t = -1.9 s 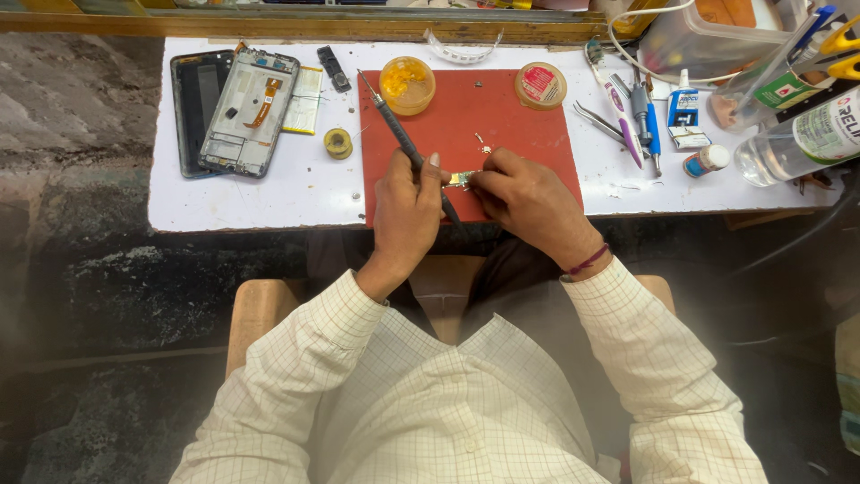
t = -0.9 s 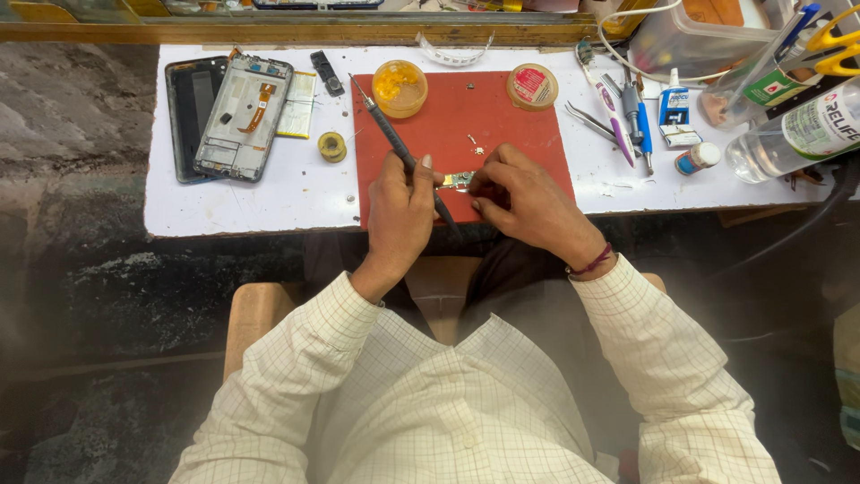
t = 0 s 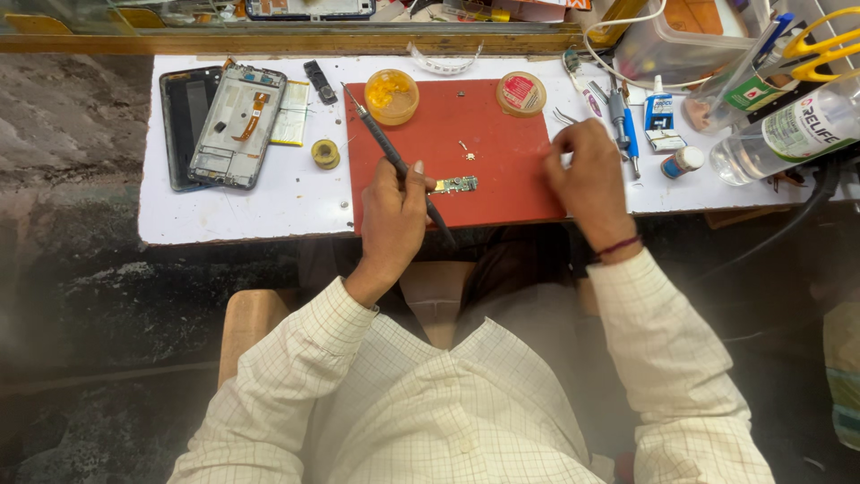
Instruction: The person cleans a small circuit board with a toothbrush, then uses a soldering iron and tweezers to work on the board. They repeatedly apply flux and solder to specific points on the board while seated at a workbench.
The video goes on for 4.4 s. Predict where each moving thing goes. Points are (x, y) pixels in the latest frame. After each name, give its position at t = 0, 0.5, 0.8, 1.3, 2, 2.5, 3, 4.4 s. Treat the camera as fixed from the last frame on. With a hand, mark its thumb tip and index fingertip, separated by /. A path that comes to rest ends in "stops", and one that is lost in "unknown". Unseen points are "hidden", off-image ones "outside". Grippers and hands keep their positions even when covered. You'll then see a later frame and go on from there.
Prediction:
curved metal tweezers: (568, 118) (580, 123) (617, 73) (479, 81) (441, 82) (519, 144) (499, 203) (486, 207)
right hand: (545, 151)/(550, 147) (592, 139)/(599, 127) (610, 96)/(621, 94) (480, 89)/(482, 70) (446, 88)/(444, 77) (540, 151)/(539, 140) (512, 214)/(517, 207) (502, 219)/(502, 215)

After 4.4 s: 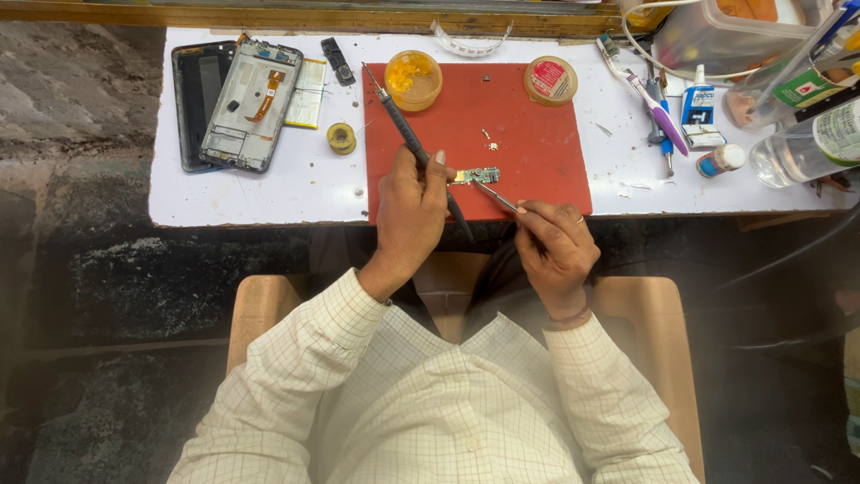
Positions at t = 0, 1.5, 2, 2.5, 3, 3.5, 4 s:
soldering iron with dark grey handle: (410, 140) (440, 150) (529, 211) (617, 197) (643, 237) (642, 247) (646, 241)
curved metal tweezers: (505, 203) (596, 151) stops
left hand: (441, 153)/(438, 173) (464, 150)/(468, 174) (562, 248)/(553, 264) (446, 182)/(438, 169) (431, 187)/(425, 181) (325, 77)/(319, 73) (436, 101)/(390, 65)
right hand: (520, 214)/(520, 210) (482, 302)/(496, 295) (570, 303)/(584, 239) (664, 236)/(650, 234) (676, 264)/(656, 234) (656, 265)/(655, 250) (661, 258)/(658, 245)

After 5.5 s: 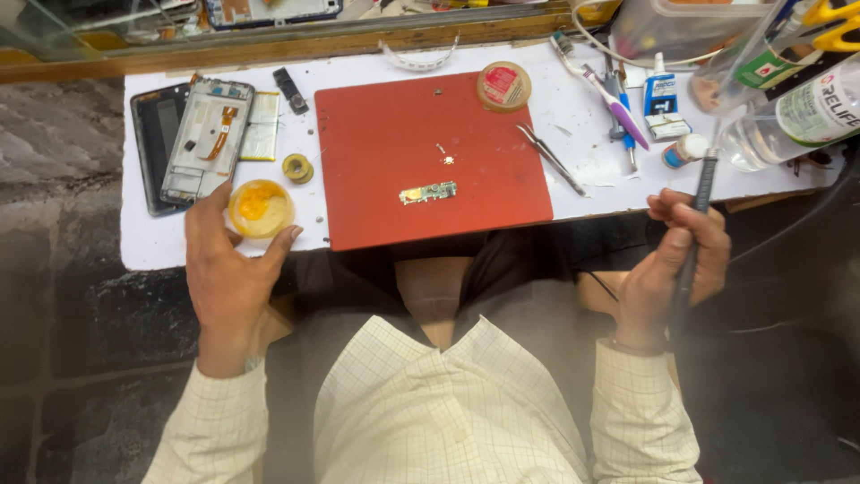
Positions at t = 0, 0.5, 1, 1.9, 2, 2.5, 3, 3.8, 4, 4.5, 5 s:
soldering iron with dark grey handle: (697, 222) (510, 232) (582, 156) (581, 176) (590, 175) (543, 168) (540, 177) (551, 176) (549, 182) (531, 187) (527, 189)
curved metal tweezers: (551, 159) (551, 159) (550, 150) (549, 158) (554, 157) (519, 169) (516, 158) (475, 188) (465, 196) (442, 213) (442, 213)
short piece of solder wire: (441, 149) (441, 149) (441, 149) (446, 135) (446, 146) (478, 184) hidden hidden hidden (463, 201) (461, 203)
left hand: (295, 227)/(229, 183) (479, 278)/(473, 253) (430, 194)/(428, 184) (443, 136)/(442, 139) (441, 140)/(443, 145) (471, 183)/(473, 190) (471, 184)/(459, 168) (401, 174)/(412, 161) (408, 207)/(423, 192) (436, 222)/(445, 204) (437, 221)/(447, 208)
right hand: (680, 235)/(677, 214) (516, 269)/(532, 227) (555, 175)/(561, 167) (571, 183)/(567, 170) (576, 180)/(574, 168) (492, 183)/(531, 167) (490, 182)/(528, 166) (507, 181)/(547, 170) (506, 181)/(543, 171) (489, 189)/(524, 178) (484, 192)/(520, 181)

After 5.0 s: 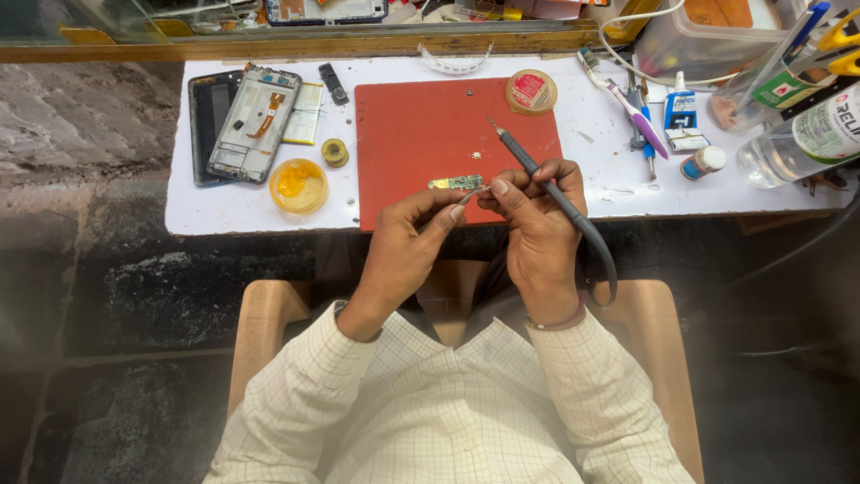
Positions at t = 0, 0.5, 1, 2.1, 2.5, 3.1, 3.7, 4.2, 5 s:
soldering iron with dark grey handle: (544, 180) (542, 180) (569, 180) (576, 199) (576, 197) (578, 199) (555, 231) (547, 237) (537, 224)
short piece of solder wire: (484, 188) (480, 190) hidden hidden hidden hidden (427, 191) (452, 187) (452, 189)
left hand: (458, 209)/(467, 198) (458, 209)/(467, 201) (313, 180)/(314, 171) (272, 191)/(271, 198) (275, 188)/(275, 194) (306, 187)/(304, 184) (417, 199)/(406, 203) (438, 190)/(423, 203) (430, 186)/(423, 198)
right hand: (504, 182)/(538, 173) (503, 184)/(534, 174) (534, 188)/(565, 179) (536, 203)/(570, 198) (538, 205)/(572, 200) (564, 202)/(576, 198) (548, 240)/(550, 212) (541, 239)/(544, 221) (522, 213)/(519, 205)

